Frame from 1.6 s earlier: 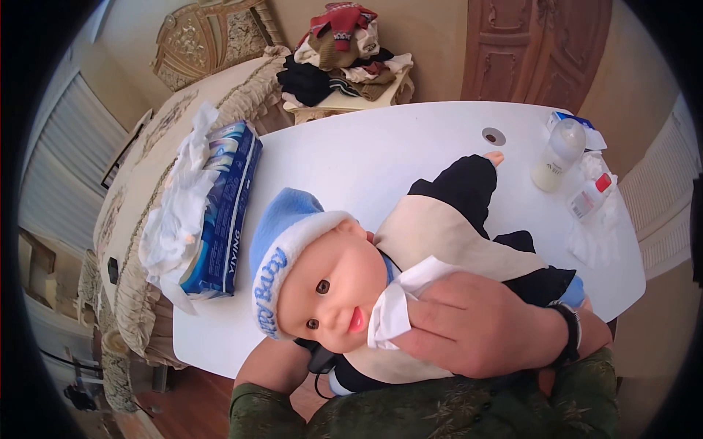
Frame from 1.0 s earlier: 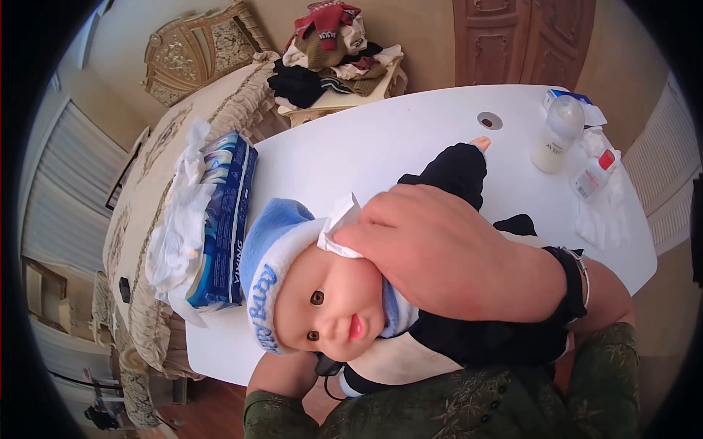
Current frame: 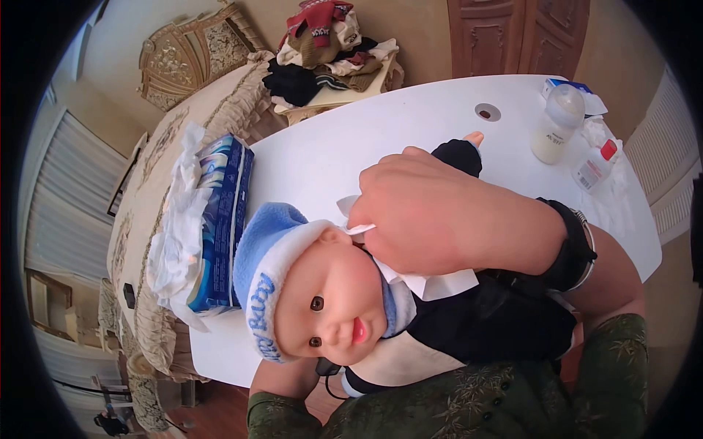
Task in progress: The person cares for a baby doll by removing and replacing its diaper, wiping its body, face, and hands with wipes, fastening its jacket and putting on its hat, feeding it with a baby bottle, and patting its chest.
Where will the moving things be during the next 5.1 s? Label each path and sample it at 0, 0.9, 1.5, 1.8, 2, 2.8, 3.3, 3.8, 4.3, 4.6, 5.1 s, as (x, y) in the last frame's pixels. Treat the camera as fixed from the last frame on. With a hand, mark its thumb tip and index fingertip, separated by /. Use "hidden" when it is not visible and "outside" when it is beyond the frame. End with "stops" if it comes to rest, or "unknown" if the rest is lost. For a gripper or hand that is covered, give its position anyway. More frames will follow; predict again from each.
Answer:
baby doll in black jacket and blue hat: hidden (413, 301) (391, 345) (415, 230) (420, 259) (406, 257) (386, 277) (401, 324) (387, 267) (389, 268) (436, 301)
white wipe: (379, 247) (392, 248) (306, 285) (282, 306) (295, 334) (316, 326) (328, 341) (374, 314) (346, 307) (358, 305) (391, 260)
right hand: (381, 231)/(377, 234) (414, 253)/(382, 249) (329, 300)/(293, 279) (325, 342)/(296, 322) (336, 356)/(312, 339) (347, 347)/(339, 334) (347, 361)/(331, 351) (399, 332)/(379, 323) (365, 328)/(363, 324) (379, 324)/(374, 318) (419, 279)/(392, 276)

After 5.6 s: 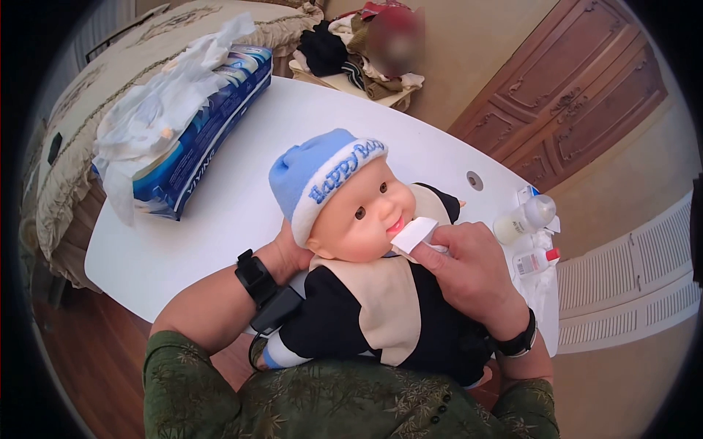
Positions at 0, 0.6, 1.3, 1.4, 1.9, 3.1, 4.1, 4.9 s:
white wipe: (414, 236) (441, 208) (428, 214) (430, 215) (430, 193) (420, 221) (393, 243) (414, 225)
left hand: (330, 179)/(366, 185) (339, 190)/(367, 184) (349, 199)/(369, 183) (340, 188)/(367, 183) (344, 207)/(369, 175) (356, 193)/(375, 173) (349, 187)/(371, 173) (351, 189)/(371, 171)
right hand: (429, 264)/(406, 250) (447, 240)/(425, 219) (443, 245)/(418, 221) (447, 242)/(423, 220) (443, 228)/(420, 200) (431, 235)/(424, 214) (401, 251)/(391, 228) (425, 237)/(411, 221)

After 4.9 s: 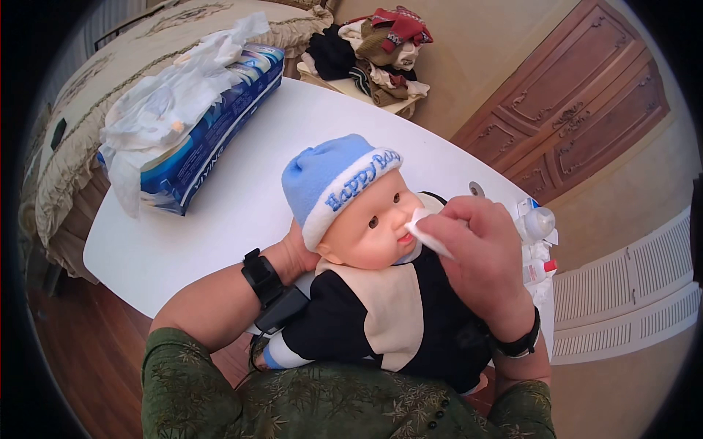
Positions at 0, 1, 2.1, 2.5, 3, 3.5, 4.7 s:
baby doll in black jacket and blue hat: (412, 296) (412, 296) (377, 311) (363, 324) (421, 254) (407, 309) (393, 296)
white wipe: (425, 232) (392, 203) (370, 251) (347, 261) (340, 275) (398, 276) (439, 203)
left hand: (363, 195)/(381, 178) (362, 200)/(387, 169) (359, 190)/(383, 177) (358, 200)/(385, 183) (360, 199)/(380, 172) (363, 207)/(377, 176) (338, 240)/(347, 209)
right hand: (435, 244)/(423, 228) (416, 223)/(403, 200) (394, 294)/(376, 263) (371, 301)/(347, 270) (367, 302)/(348, 279) (422, 289)/(410, 267) (446, 226)/(437, 211)

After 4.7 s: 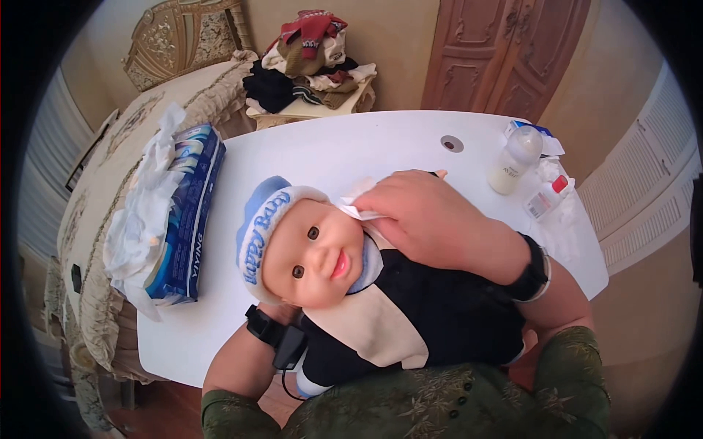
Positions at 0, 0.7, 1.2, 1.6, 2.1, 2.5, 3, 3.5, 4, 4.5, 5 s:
baby doll in black jacket and blue hat: (406, 288) (395, 286) (400, 279) (404, 279) (405, 278) (402, 271) (388, 259) (380, 249) (376, 255) (385, 241) (399, 232)
white wipe: (358, 203) (379, 214) (478, 193) (469, 221) (448, 190) (455, 195) (441, 176) (447, 164) (395, 255) (360, 258) (355, 368)
left hand: (323, 264)/(315, 234) (328, 249)/(323, 219) (317, 242)/(321, 217) (309, 257)/(321, 222) (307, 235)/(317, 210) (312, 224)/(317, 199) (301, 221)/(285, 184) (258, 221)/(247, 198) (300, 349)/(307, 307) (330, 294)/(308, 234) (353, 288)/(339, 246)
right hand: (376, 221)/(362, 210) (409, 245)/(387, 230) (489, 209)/(478, 197) (478, 224)/(471, 215) (439, 180)/(435, 181) (447, 183)/(443, 185) (432, 168)/(433, 166) (444, 149)/(444, 148) (397, 252)/(392, 245) (361, 257)/(352, 235) (383, 370)/(359, 357)

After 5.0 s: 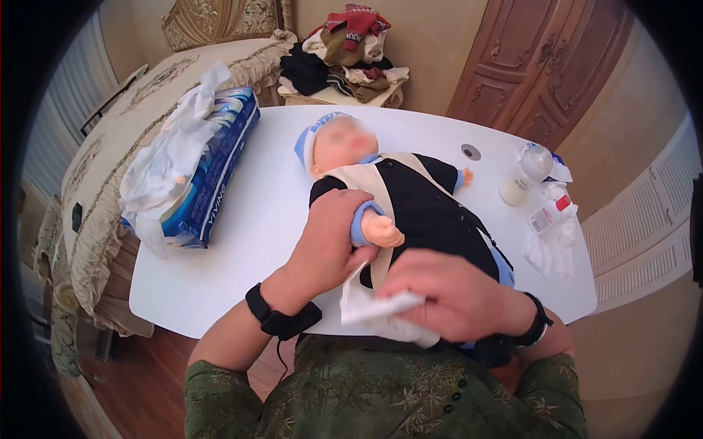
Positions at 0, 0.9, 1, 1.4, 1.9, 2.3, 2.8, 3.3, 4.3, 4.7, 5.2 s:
white wipe: (376, 305) (393, 245) (393, 245) (432, 188) (428, 220) (409, 236) (401, 235) (398, 251) (409, 252) (381, 271) (487, 161)
left hand: (374, 247)/(373, 202) (372, 249)/(384, 205) (373, 249)/(387, 209) (371, 246)/(382, 204) (367, 252)/(377, 212) (366, 255)/(375, 216) (368, 257)/(376, 214) (368, 255)/(375, 222) (364, 264)/(371, 229) (363, 264)/(373, 233) (359, 297)/(381, 263)
right hand: (401, 311)/(382, 294) (412, 252)/(393, 243) (411, 252)/(392, 243) (436, 222)/(429, 194) (436, 216)/(424, 209) (421, 238)/(410, 234) (417, 248)/(406, 233) (421, 258)/(404, 246) (426, 261)/(414, 252) (399, 286)/(384, 277) (491, 165)/(485, 161)

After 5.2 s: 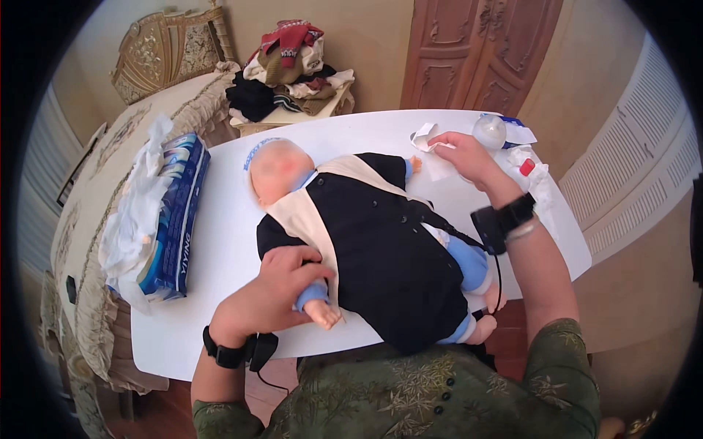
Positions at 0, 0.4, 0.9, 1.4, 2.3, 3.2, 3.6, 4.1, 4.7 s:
white wipe: (429, 147) (416, 150) (422, 129) (422, 121) (433, 147) (401, 155) (402, 160) (428, 153) (454, 137)
left hand: (319, 317)/(330, 281) (303, 330)/(328, 301) (361, 254)/(375, 211) (406, 161)/(404, 141) (394, 174)/(395, 149) (385, 177)/(388, 162) (384, 171)/(391, 153) (384, 171)/(392, 155) (380, 170)/(385, 153)
right hand: (435, 150)/(429, 147) (416, 161)/(412, 152) (419, 146)/(417, 135) (416, 140)/(416, 126) (435, 141)/(422, 139) (424, 163)/(403, 154) (420, 169)/(397, 163) (440, 163)/(420, 154) (457, 155)/(444, 147)

